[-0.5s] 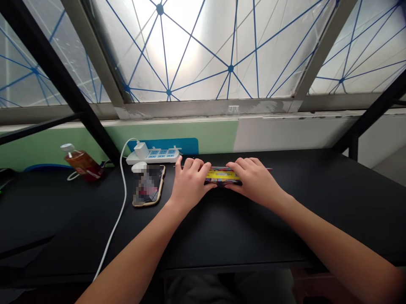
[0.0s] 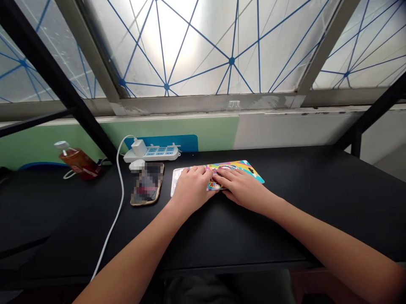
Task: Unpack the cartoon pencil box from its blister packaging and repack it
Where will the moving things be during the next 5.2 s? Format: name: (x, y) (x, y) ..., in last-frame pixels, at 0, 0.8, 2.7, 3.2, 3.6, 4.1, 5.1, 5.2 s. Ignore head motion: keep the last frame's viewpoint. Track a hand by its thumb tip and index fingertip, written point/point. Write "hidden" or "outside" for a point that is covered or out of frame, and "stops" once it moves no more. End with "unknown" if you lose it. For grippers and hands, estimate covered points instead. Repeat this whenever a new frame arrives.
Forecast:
cartoon pencil box: hidden hidden (208, 170) (208, 170) (208, 170) (210, 169) (225, 208) (225, 209)
clear plastic blister tray: (209, 177) (199, 178) (202, 173) (216, 172) (214, 170) stops
colorful printed backing card: (217, 177) (230, 174) (267, 180) (218, 196) (214, 189) stops
left hand: (216, 189)/(210, 179) (220, 193)/(208, 167) (200, 176)/(197, 166) (208, 174)/(206, 166) (206, 173)/(205, 167) (205, 173)/(204, 161) (195, 224)/(186, 192) (194, 224)/(185, 191)
right hand: (226, 188)/(213, 177) (236, 182)/(234, 178) (264, 191)/(244, 178) (186, 218)/(184, 196) (211, 182)/(211, 185) (220, 173)/(225, 164) (249, 226)/(246, 198) (252, 225)/(247, 196)

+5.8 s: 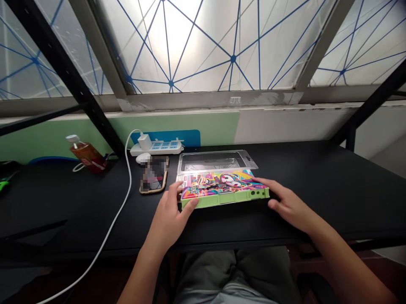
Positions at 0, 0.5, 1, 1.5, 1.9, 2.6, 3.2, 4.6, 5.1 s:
cartoon pencil box: (225, 192) (230, 195) (226, 193) (227, 194) (231, 195) (227, 190) (221, 169) (212, 150) (211, 148)
colorful printed backing card: (217, 177) (217, 177) (217, 177) (217, 177) (217, 177) (217, 177) (217, 177) (226, 185) (236, 195)
left hand: (193, 198)/(183, 182) (198, 201)/(192, 185) (201, 207)/(188, 176) (200, 205)/(185, 173) (183, 193)/(189, 183) (183, 200)/(185, 182) (201, 193)/(185, 166) (216, 164)/(211, 155) (214, 162)/(209, 154)
right hand: (262, 199)/(254, 178) (261, 181)/(261, 183) (218, 186)/(219, 182) (222, 183)/(219, 182) (237, 215)/(233, 204) (267, 200)/(261, 181) (258, 195)/(258, 174) (235, 204)/(229, 189) (234, 188)/(238, 182)

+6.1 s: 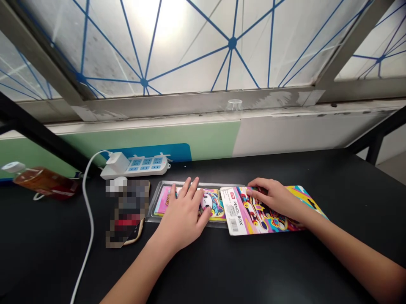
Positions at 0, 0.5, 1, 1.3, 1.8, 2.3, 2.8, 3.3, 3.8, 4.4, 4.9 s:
cartoon pencil box: (202, 203) (202, 203) (202, 203) (199, 214) (196, 221) (198, 216) (200, 211) (202, 206) (206, 210) (213, 223) (208, 223)
clear plastic blister tray: (203, 203) (204, 205) (205, 206) (204, 212) (203, 217) (204, 213) (205, 209) (205, 205) (211, 207) (218, 206) (211, 211)
colorful printed backing card: (274, 209) (292, 203) (285, 207) (266, 211) (268, 214) (227, 211) (227, 210) (210, 217) (211, 219) (218, 188) (211, 198)
left hand: (208, 206)/(204, 192) (211, 207)/(208, 187) (214, 207)/(209, 188) (236, 218)/(230, 195) (191, 204)/(186, 184) (187, 206)/(185, 186) (190, 207)/(183, 183) (184, 211)/(177, 217) (191, 217)/(184, 187) (195, 219)/(186, 189) (187, 216)/(184, 205)
right hand: (248, 190)/(249, 193) (264, 186)/(264, 186) (257, 188)/(258, 189) (241, 191)/(242, 192) (245, 208)/(237, 188) (196, 206)/(195, 189) (245, 207)/(252, 197) (248, 211)/(244, 217) (239, 222)/(243, 223) (245, 213)/(246, 187) (242, 213)/(234, 203)

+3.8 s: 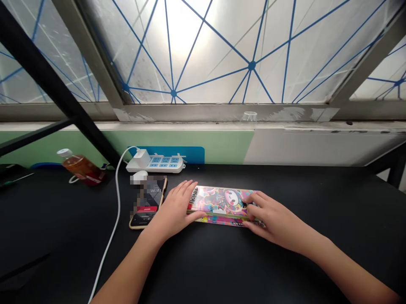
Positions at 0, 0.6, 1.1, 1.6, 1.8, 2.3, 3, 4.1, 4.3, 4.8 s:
cartoon pencil box: (221, 203) (229, 207) (223, 209) hidden hidden hidden hidden (206, 200) stops
clear plastic blister tray: (222, 205) (230, 204) (223, 209) hidden hidden hidden (197, 194) (210, 195) (207, 192) (215, 197)
colorful printed backing card: (221, 217) (230, 186) (222, 195) (223, 195) (227, 201) (228, 198) (249, 200) (280, 204) (307, 195) (243, 239)
left hand: (203, 212)/(199, 185) (208, 213)/(203, 185) (200, 210)/(198, 199) (201, 217)/(199, 188) (205, 220)/(199, 191) (202, 210)/(196, 185) (216, 219)/(208, 188) (219, 201)/(212, 181) (213, 195)/(207, 178) (215, 195)/(214, 183)
right hand: (248, 221)/(252, 223) (254, 213)/(257, 189) (251, 213)/(245, 204) (231, 235)/(221, 203) (238, 238)/(225, 204) (237, 236)/(226, 202) (226, 234)/(220, 198) (257, 210)/(238, 199) (284, 195)/(262, 181) (202, 273)/(198, 239)

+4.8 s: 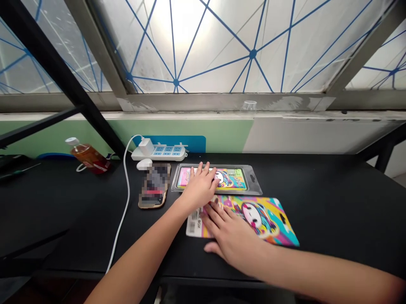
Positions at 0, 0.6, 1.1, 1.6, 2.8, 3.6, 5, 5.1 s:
cartoon pencil box: (213, 178) (213, 178) (214, 174) (216, 173) (233, 209) (236, 209) (227, 216) (228, 218)
clear plastic blister tray: (216, 179) (220, 177) (216, 172) (219, 171) stops
colorful printed backing card: (241, 220) (231, 205) (226, 210) stops
left hand: (217, 178)/(215, 168) (222, 177)/(220, 168) (213, 174)/(211, 163) (212, 175)/(206, 160) (205, 215)/(200, 180) (203, 194)/(198, 189) (199, 199)/(196, 176) (192, 192)/(198, 181)
right hand: (206, 241)/(202, 215) (199, 228)/(194, 212) (226, 178)/(225, 175) (228, 175)/(231, 166) (252, 215)/(248, 197) (259, 212)/(258, 191) (227, 198)/(229, 192) (234, 213)/(232, 205)

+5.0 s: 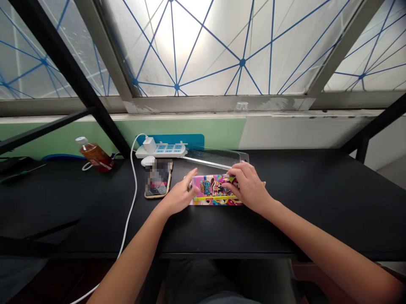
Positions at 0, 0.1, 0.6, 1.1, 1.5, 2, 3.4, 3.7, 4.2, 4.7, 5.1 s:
cartoon pencil box: (223, 187) (224, 187) (227, 188) (228, 187) (220, 146) (217, 155) (207, 164) (206, 171) (207, 173) (204, 174) (220, 177)
clear plastic blister tray: (216, 160) (216, 160) (216, 160) (216, 160) (216, 160) (216, 160) (212, 167) (212, 174) (213, 176) (210, 176) (222, 179)
colorful printed backing card: (222, 199) (222, 199) (222, 199) (222, 199) (222, 199) (222, 199) (256, 187) (269, 181) (273, 177) (252, 179) (266, 180)
left hand: (200, 185)/(197, 168) (193, 179)/(198, 172) (202, 186)/(199, 172) (208, 199)/(201, 168) (201, 148)/(198, 133) (199, 154)/(197, 148) (214, 162)/(209, 164) (217, 167)/(215, 158) (226, 175)/(225, 166) (231, 168)/(230, 162) (217, 159)/(217, 157)
right hand: (225, 183)/(226, 178) (230, 193)/(229, 187) (260, 207)/(253, 183) (254, 199)/(255, 179) (240, 159)/(243, 149) (236, 164)/(236, 155) (245, 172)/(252, 172) (256, 171)/(268, 175) (261, 165)/(267, 168) (241, 165)/(246, 171) (253, 170)/(256, 172)

